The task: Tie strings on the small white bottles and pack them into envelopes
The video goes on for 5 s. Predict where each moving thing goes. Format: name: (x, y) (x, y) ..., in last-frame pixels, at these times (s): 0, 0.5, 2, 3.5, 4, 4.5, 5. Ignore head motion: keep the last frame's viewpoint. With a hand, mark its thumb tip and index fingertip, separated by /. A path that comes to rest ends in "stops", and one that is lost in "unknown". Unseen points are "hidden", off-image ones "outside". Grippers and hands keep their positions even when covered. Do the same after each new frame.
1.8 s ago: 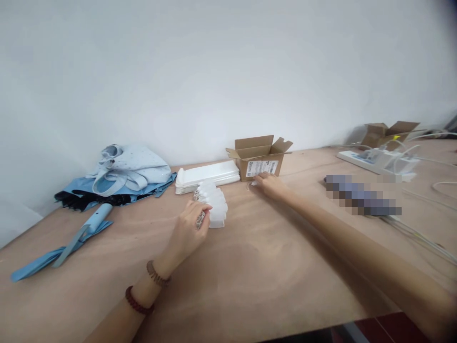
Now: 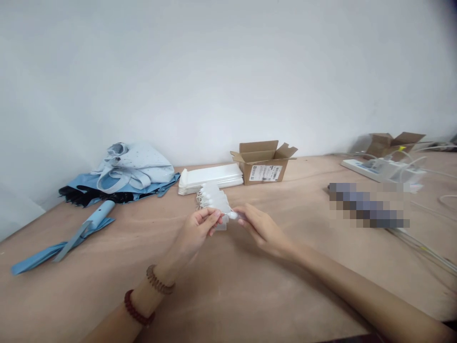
small white bottle with string: (235, 216) (235, 222) (217, 199) (216, 195) (214, 192) stops
left hand: (222, 212)/(223, 220) (225, 220)/(225, 229) (206, 198)/(206, 196) (204, 200)/(203, 195) (202, 202)/(201, 194) (173, 187)/(175, 185) (187, 181)/(183, 184)
right hand: (242, 222)/(230, 214) (241, 227)/(231, 223) (244, 214)/(241, 209) stops

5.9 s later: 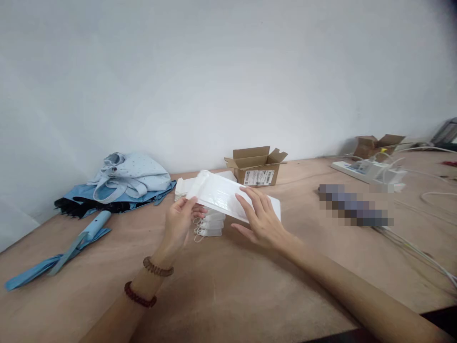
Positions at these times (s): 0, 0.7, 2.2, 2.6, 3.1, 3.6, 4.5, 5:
small white bottle with string: (208, 199) (208, 199) (208, 199) (217, 203) hidden hidden hidden hidden
white padded envelope: (234, 199) (267, 221) (273, 212) (272, 210) (272, 211) (273, 210) (273, 212) (272, 214)
small white bottle with string: hidden hidden hidden hidden (210, 200) (208, 202) (216, 208) hidden
left hand: (200, 198)/(198, 201) (233, 226)/(233, 240) (196, 201)/(197, 201) (212, 202)/(214, 203) (203, 206)/(206, 205) (205, 229)/(204, 219) (209, 208)/(207, 214) (201, 208)/(202, 209)
right hand: (237, 224)/(236, 197) (245, 242)/(233, 205) (255, 215)/(246, 195) (253, 217)/(243, 197) (254, 214)/(246, 195) (255, 214)/(246, 196) (252, 217)/(242, 199) (251, 216)/(243, 199)

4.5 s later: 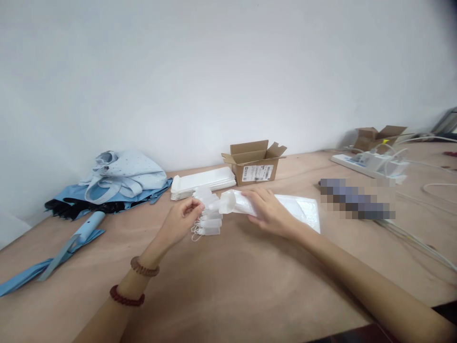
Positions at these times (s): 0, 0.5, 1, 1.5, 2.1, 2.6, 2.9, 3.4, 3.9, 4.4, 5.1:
white padded envelope: (271, 208) (269, 210) (271, 209) (272, 210) (269, 211) (267, 216) (258, 212) (259, 209) (249, 203) (257, 201) (265, 197)
small white bottle with string: hidden (208, 207) (208, 207) (208, 208) (214, 206) (223, 210) hidden hidden hidden hidden hidden
left hand: (204, 205)/(203, 212) (197, 206)/(198, 206) (201, 214)/(197, 220) (196, 207)/(194, 213) (209, 206)/(210, 211) (221, 211)/(224, 212) (215, 208)/(217, 208) (228, 217)/(235, 220) (237, 207)/(240, 201) (232, 216)/(238, 209) (235, 205)/(235, 196)
right hand: (250, 214)/(240, 196) (249, 213)/(240, 195) (249, 212)/(240, 195) (249, 213)/(239, 196) (248, 217)/(235, 200) (246, 222)/(234, 206) (244, 225)/(235, 197) (257, 217)/(241, 199) (252, 210)/(241, 193) (256, 206)/(243, 203) (258, 213)/(250, 204)

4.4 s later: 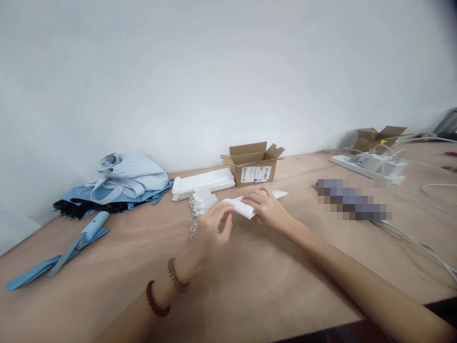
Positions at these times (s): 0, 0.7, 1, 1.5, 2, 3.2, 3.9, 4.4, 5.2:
white padded envelope: (251, 202) (261, 198) (263, 195) (254, 193) hidden (257, 193) stops
white padded envelope: (203, 179) (203, 179) (203, 179) (203, 179) (206, 177) (208, 184) (240, 207) (250, 215) (264, 210)
left hand: (228, 216)/(235, 210) (234, 206)/(234, 198) (245, 212)/(246, 214) (236, 203)/(238, 206) (188, 183)/(188, 186) (189, 204)/(192, 200) (204, 211)/(202, 201) (219, 225)/(220, 215) (190, 209)/(191, 211)
right hand: (253, 207)/(241, 204) (255, 214)/(248, 205) (257, 211)/(250, 208) (263, 200)/(262, 204) unknown

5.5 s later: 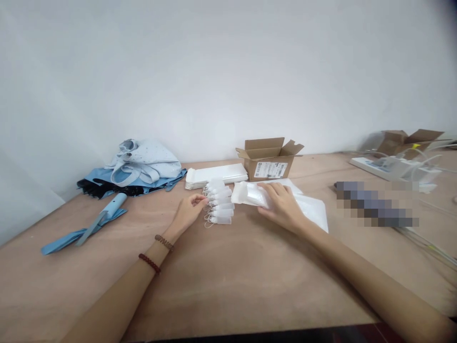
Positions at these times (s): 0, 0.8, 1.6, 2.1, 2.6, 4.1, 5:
small white bottle with string: (220, 194) (220, 194) (219, 192) (230, 197) (228, 201) hidden hidden
left hand: (209, 199)/(208, 202) (211, 194)/(209, 197) (210, 188)/(208, 192) (225, 199)/(223, 202) (221, 198)/(220, 201) (207, 197)/(212, 196) (215, 191)/(215, 192)
right hand: (262, 204)/(257, 187) (261, 208)/(258, 186) (260, 208)/(257, 186) (255, 214)/(251, 190) (256, 212)/(253, 191) unknown

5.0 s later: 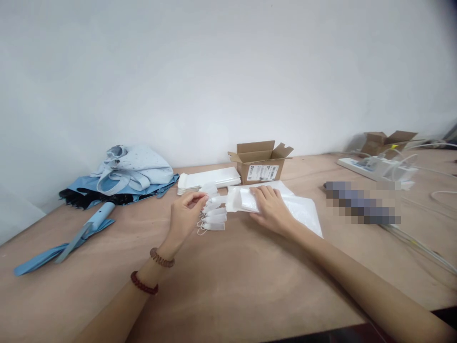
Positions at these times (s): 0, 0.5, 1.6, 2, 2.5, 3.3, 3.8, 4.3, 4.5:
white padded envelope: (276, 208) (269, 212) (273, 209) (272, 209) (273, 208) (270, 211) (266, 215) (253, 212) (255, 213)
small white bottle with string: (210, 190) (229, 211) hidden hidden hidden hidden hidden hidden hidden
small white bottle with string: hidden hidden (209, 190) (209, 190) (207, 190) (226, 203) hidden hidden hidden
left hand: (207, 197)/(208, 197) (229, 215)/(234, 215) (195, 199)/(198, 198) (196, 198)/(198, 198) (193, 195)/(197, 196) (222, 209)/(226, 208) (228, 216)/(231, 218) (221, 206)/(223, 202) (219, 203)/(221, 200)
right hand: (253, 210)/(250, 193) (247, 218)/(241, 199) (252, 211)/(248, 195) (251, 212)/(247, 196) (252, 211)/(248, 194) (248, 216)/(243, 198) (242, 223)/(236, 203) (249, 217)/(235, 200) (251, 217)/(234, 203)

